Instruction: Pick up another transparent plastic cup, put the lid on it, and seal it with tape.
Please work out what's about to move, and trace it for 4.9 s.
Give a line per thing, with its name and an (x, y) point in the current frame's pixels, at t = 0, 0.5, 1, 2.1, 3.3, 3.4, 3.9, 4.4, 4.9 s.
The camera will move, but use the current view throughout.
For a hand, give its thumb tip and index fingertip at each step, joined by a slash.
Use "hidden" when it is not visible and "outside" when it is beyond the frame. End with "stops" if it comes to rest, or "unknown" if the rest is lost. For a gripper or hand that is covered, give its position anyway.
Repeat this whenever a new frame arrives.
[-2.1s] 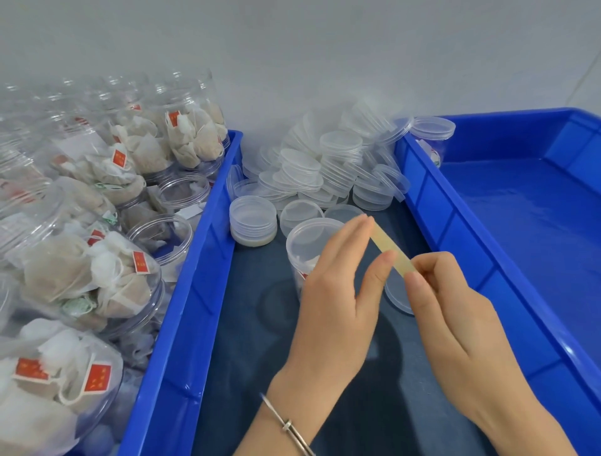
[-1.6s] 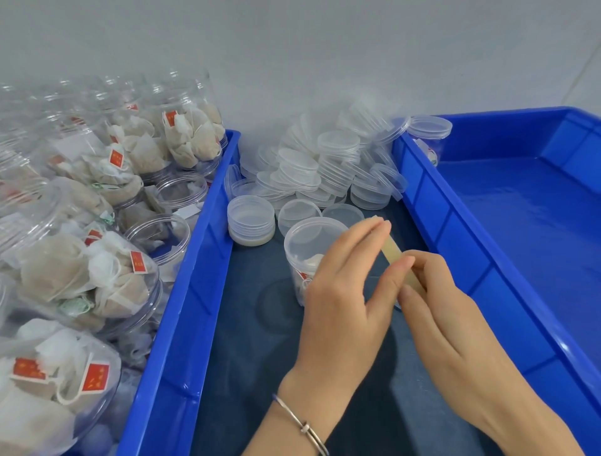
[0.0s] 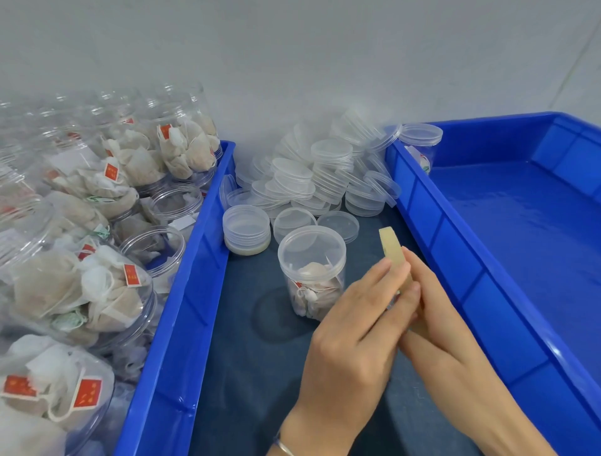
roll of clear yellowish tape: (396, 268) (401, 286) (395, 282) (395, 276) (388, 276) (387, 276) (389, 283) (397, 290) (414, 305)
right hand: (385, 318)/(370, 269) (390, 282)/(369, 255) (390, 248)/(356, 261) (385, 313)/(397, 236) (381, 324)/(398, 235) (379, 323)/(396, 235) (375, 330)/(398, 240) (390, 315)/(391, 235) (397, 343)/(379, 276)

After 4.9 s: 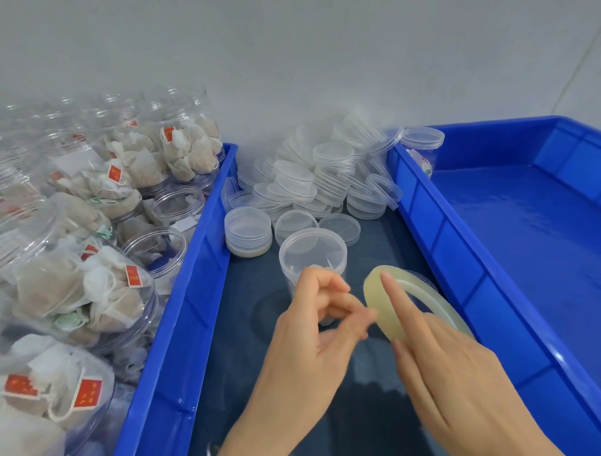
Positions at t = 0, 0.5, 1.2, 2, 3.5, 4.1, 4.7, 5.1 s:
roll of clear yellowish tape: (415, 308) (419, 319) (425, 268) (389, 252) (375, 258) (368, 229) (347, 227) (362, 236)
transparent plastic cup of tea bags: (312, 264) (312, 264) (312, 264) (309, 266) (302, 262) (287, 267) (294, 277) (291, 270)
left hand: (376, 319)/(360, 305) (327, 218)/(329, 242) (273, 289)/(263, 283) (280, 260)/(267, 237) (325, 271)/(290, 231) (307, 287)/(279, 237) (297, 299)/(284, 253) (305, 291)/(275, 245)
right hand: (398, 346)/(380, 279) (415, 302)/(420, 243) (370, 277)/(360, 247) (348, 262)/(334, 232) (350, 264)/(351, 241) (366, 253)/(389, 253) (336, 247)/(358, 252) (340, 256)/(355, 258)

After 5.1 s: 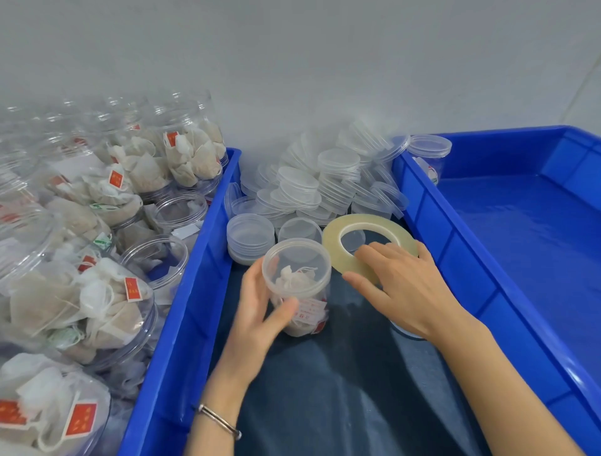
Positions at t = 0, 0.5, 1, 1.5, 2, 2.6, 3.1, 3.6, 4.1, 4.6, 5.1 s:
roll of clear yellowish tape: (370, 248) (381, 260) (365, 241) (360, 246) (365, 249) (379, 252) (388, 270) (389, 237) (389, 242) (388, 257) (395, 266)
transparent plastic cup of tea bags: (299, 288) (293, 296) (295, 302) (300, 293) (301, 288) (300, 283) stops
left hand: (311, 305)/(279, 256) (318, 304)/(283, 255) (310, 325)/(287, 247) (332, 316)/(279, 235) (330, 269)/(322, 248) (329, 263)/(324, 244) (328, 258)/(326, 240) (330, 263)/(328, 240) (330, 260)/(328, 243) (330, 256)/(328, 258) (330, 261)/(331, 263)
right hand: (348, 269)/(362, 271) (367, 291)/(397, 294) (344, 266)/(369, 268) (338, 267)/(365, 272) (340, 267)/(368, 274) (344, 269)/(377, 285) (352, 280)/(390, 305) (356, 258)/(386, 266) (352, 259)/(383, 272) (348, 270)/(383, 295) (352, 280)/(386, 305)

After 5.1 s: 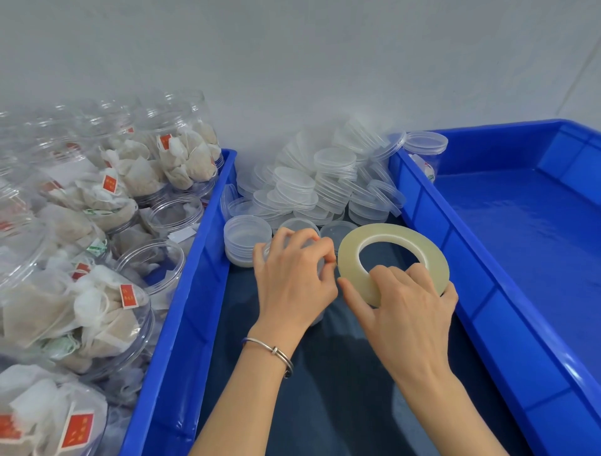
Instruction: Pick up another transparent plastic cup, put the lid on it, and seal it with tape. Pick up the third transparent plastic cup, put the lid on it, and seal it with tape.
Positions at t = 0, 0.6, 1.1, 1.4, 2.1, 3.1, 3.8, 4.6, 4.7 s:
roll of clear yellowish tape: (393, 265) (389, 276) (364, 289) (362, 280) stops
transparent plastic cup of tea bags: (299, 282) (296, 269) (301, 289) (302, 284) (511, 89) (459, 160) (452, 159) stops
left hand: (328, 262)/(328, 264) (326, 253)/(321, 221) (337, 261)/(332, 233) (320, 248)/(308, 223) (498, 111)/(438, 94) unknown
right hand: (350, 280)/(385, 305) (349, 281)/(379, 306) (329, 298)/(338, 253) (305, 308)/(317, 226) (478, 117)/(579, 42) (454, 177)/(472, 171) (283, 159)/(295, 111) unknown

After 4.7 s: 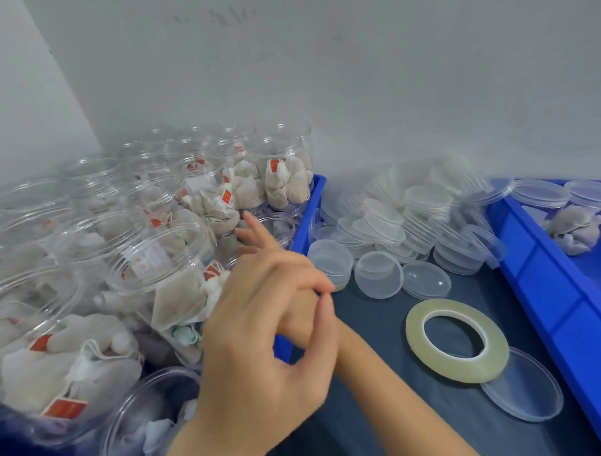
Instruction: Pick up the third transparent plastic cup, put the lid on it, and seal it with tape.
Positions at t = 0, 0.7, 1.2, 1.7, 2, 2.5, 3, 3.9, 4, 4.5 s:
transparent plastic cup of tea bags: hidden (248, 255) (381, 282) (377, 304) (376, 307) (385, 313) (397, 322) stops
round translucent plastic lid: (378, 275) (378, 275) (378, 275) (378, 275) (378, 275) (378, 275) (379, 266) (397, 300) stops

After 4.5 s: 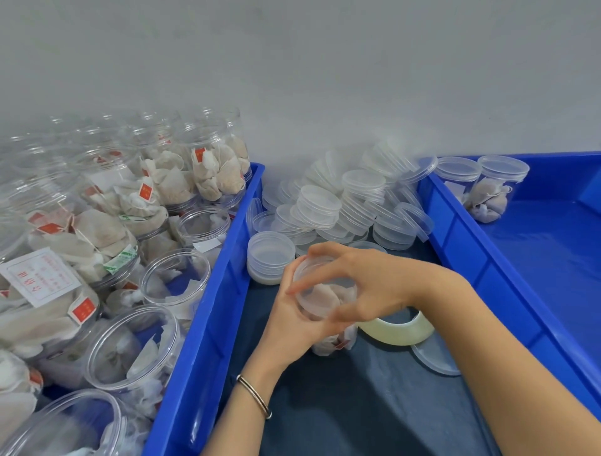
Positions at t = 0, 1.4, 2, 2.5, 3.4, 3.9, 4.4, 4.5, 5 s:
roll of clear yellowish tape: (395, 315) (395, 315) (434, 277) (414, 277) (417, 276) (426, 318) (443, 356) (490, 305) (437, 307)
transparent plastic cup of tea bags: (328, 307) (333, 301) (354, 309) stops
round translucent plastic lid: (325, 286) (333, 286) (344, 285) stops
left hand: (354, 325)/(322, 259) (369, 347)/(329, 282) (387, 249)/(360, 206) (405, 274)/(390, 235) (381, 262)/(380, 273) (338, 300)/(340, 310) (397, 251)/(389, 265) (347, 271)/(342, 286) (285, 317)/(288, 326)
right hand: (326, 315)/(287, 285) (383, 269)/(380, 257) (441, 269)/(427, 298) (422, 300)/(406, 316) (430, 289)/(406, 250) (420, 353)/(382, 297) (433, 393)/(412, 317) (438, 341)/(418, 278) (391, 323)/(374, 282)

